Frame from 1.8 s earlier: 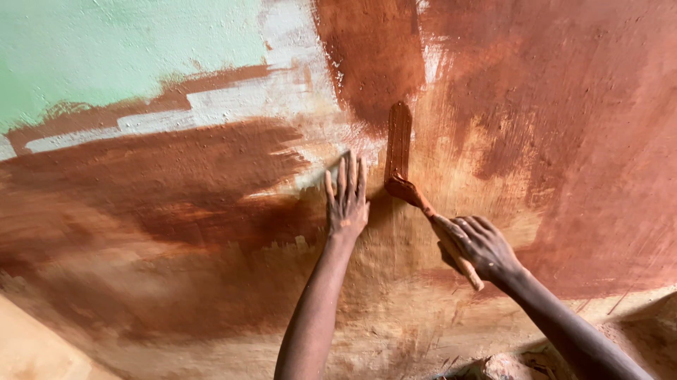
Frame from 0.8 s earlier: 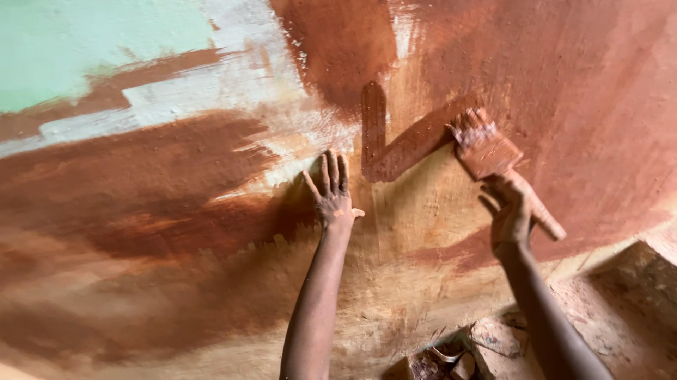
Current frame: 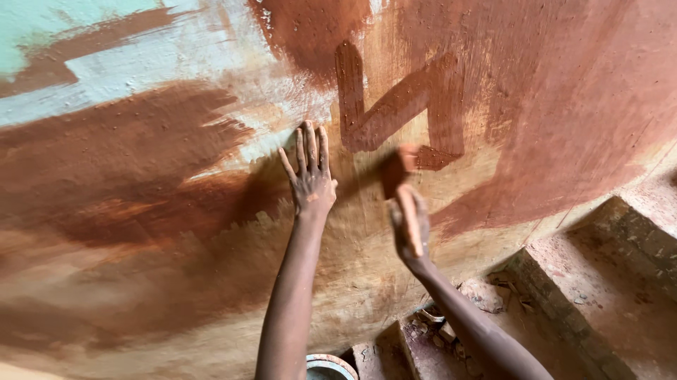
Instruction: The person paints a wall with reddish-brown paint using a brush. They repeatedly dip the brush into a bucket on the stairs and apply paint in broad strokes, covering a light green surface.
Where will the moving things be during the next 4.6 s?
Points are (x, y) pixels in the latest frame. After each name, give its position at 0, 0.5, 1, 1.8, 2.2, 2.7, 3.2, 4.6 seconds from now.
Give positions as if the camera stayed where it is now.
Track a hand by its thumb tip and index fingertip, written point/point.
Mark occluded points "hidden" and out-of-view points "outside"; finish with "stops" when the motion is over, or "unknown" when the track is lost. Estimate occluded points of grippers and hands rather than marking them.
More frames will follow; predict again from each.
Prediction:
paint-covered wide paintbrush: (402, 190) (406, 196) (441, 218) (513, 191) (500, 201) (427, 229) (514, 172) (491, 195)
left hand: (334, 182)/(319, 130) (325, 205)/(308, 180) (352, 209)/(342, 185) (413, 226)/(411, 202) (419, 224)/(416, 204) (386, 219)/(376, 205) (395, 237)/(389, 222) (411, 231)/(397, 201)
right hand: (392, 204)/(402, 189) (420, 218)/(417, 192) (469, 232)/(441, 216) (517, 196)/(509, 194) (489, 207)/(489, 205) (433, 250)/(426, 235) (509, 184)/(511, 182) (478, 213)/(487, 197)

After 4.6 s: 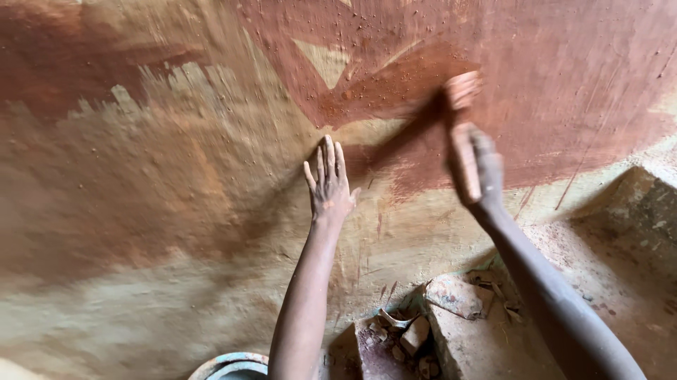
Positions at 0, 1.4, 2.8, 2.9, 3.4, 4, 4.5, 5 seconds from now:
paint-covered wide paintbrush: (461, 125) (401, 188) (374, 207) (365, 192) (415, 102) (441, 56) (471, 87) outside
left hand: (359, 191)/(333, 142) (337, 196)/(327, 153) (304, 118)/(306, 86) (292, 99)/(296, 67) (281, 6)/outside (277, 6)/outside (274, 19)/outside (319, 47)/(329, 0)
right hand: (443, 155)/(455, 130) (404, 207)/(401, 185) (399, 217)/(380, 200) (392, 212)/(369, 183) (411, 136)/(413, 103) (427, 75)/(449, 56) (474, 86)/(485, 87) outside

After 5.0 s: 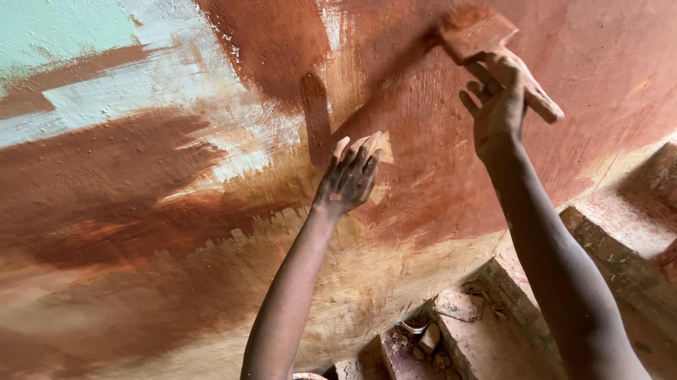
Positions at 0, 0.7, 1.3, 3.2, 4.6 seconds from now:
paint-covered wide paintbrush: (494, 55) (421, 157) (416, 169) (370, 191) (367, 136)
left hand: (371, 178)/(377, 150) (345, 161)/(350, 146) (305, 178)/(300, 156) (312, 186)/(305, 168) (394, 165)/(375, 142)
right hand: (512, 68)/(491, 64) (422, 169)/(427, 154) (402, 184)/(408, 172) (390, 195)/(378, 199) (394, 168)/(379, 137)

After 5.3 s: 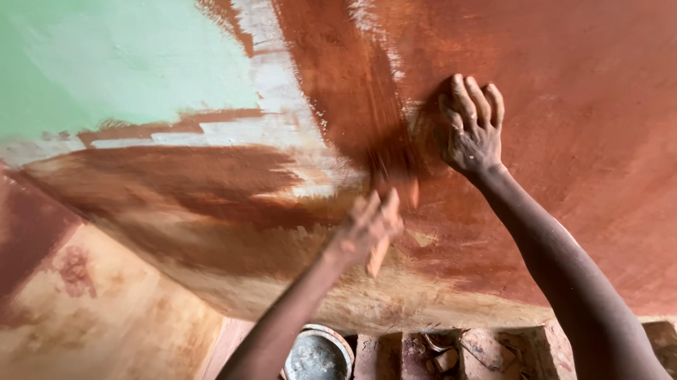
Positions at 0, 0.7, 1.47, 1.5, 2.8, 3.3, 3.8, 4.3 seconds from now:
paint-covered wide paintbrush: (389, 209) (396, 200) (373, 128) (380, 141) (417, 203) (412, 149) (405, 151) (422, 174)
left hand: (388, 216)/(404, 216) (395, 218)/(401, 213) (375, 161)/(386, 152) (383, 175)/(394, 166) (423, 205)/(429, 206) (403, 177)/(432, 172) (402, 148)/(420, 147) (424, 188)/(428, 189)
right hand: (439, 122)/(444, 94) (433, 131)/(450, 93) (463, 169)/(476, 138) (464, 168)/(476, 137) (477, 165)/(492, 114) (467, 173)/(499, 118) (471, 170)/(494, 118) (483, 154)/(496, 114)

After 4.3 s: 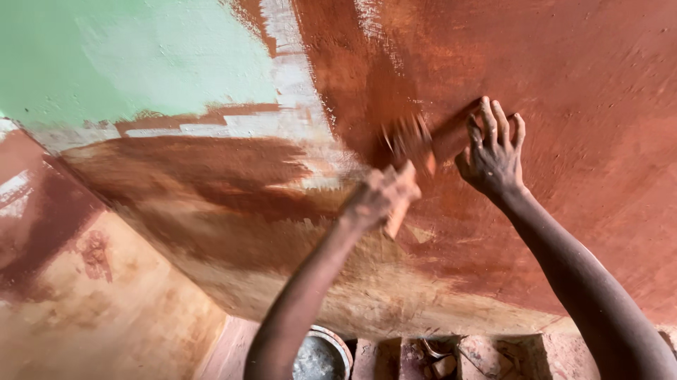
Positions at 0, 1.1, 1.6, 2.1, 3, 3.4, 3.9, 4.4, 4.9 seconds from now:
paint-covered wide paintbrush: (407, 171) (400, 198) (353, 57) (365, 98) (398, 159) (441, 199) (364, 153) (456, 216) (489, 249)
left hand: (410, 184)/(412, 183) (397, 199)/(410, 201) (351, 94)/(366, 88) (371, 118)/(376, 115) (398, 155)/(410, 155) (443, 210)/(449, 209) (385, 191)/(385, 186) (456, 239)/(457, 215) (401, 201)/(392, 154)
right hand: (462, 154)/(472, 119) (452, 106)/(470, 80) (452, 106)/(469, 79) (447, 117)/(473, 76) (479, 181)/(496, 135) (454, 238)/(476, 205) (457, 241)/(475, 223) (459, 241)/(470, 226) (461, 253)/(487, 251)

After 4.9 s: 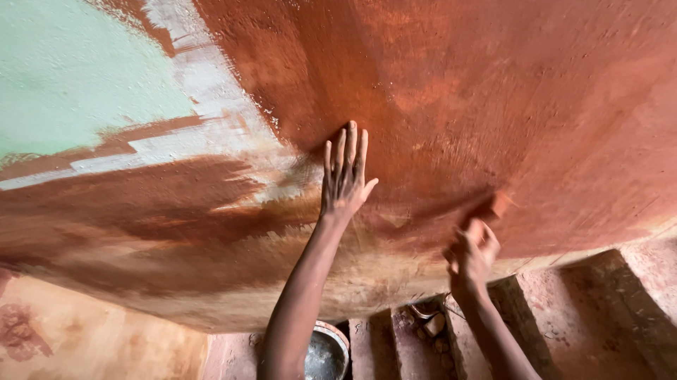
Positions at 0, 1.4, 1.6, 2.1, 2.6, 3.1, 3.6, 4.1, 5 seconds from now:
paint-covered wide paintbrush: (483, 220) (416, 209) (367, 169) (246, 99) (129, 53) (282, 184) (93, 4) (287, 194) (296, 207)
left hand: (379, 184)/(363, 133) (409, 238)/(402, 205) (353, 203)/(347, 165) (261, 152)/(231, 122) (132, 130)/(99, 67) (287, 210)/(284, 192) (132, 48)/(98, 24) (294, 209)/(288, 191) (305, 208)/(316, 196)
right hand: (455, 230)/(480, 221) (442, 230)/(418, 216) (435, 235)/(411, 226) (394, 194)/(382, 183) (369, 161)/(366, 144) (340, 169)/(343, 143) (327, 136)/(328, 84) (349, 125)/(317, 37) (341, 123)/(318, 37)

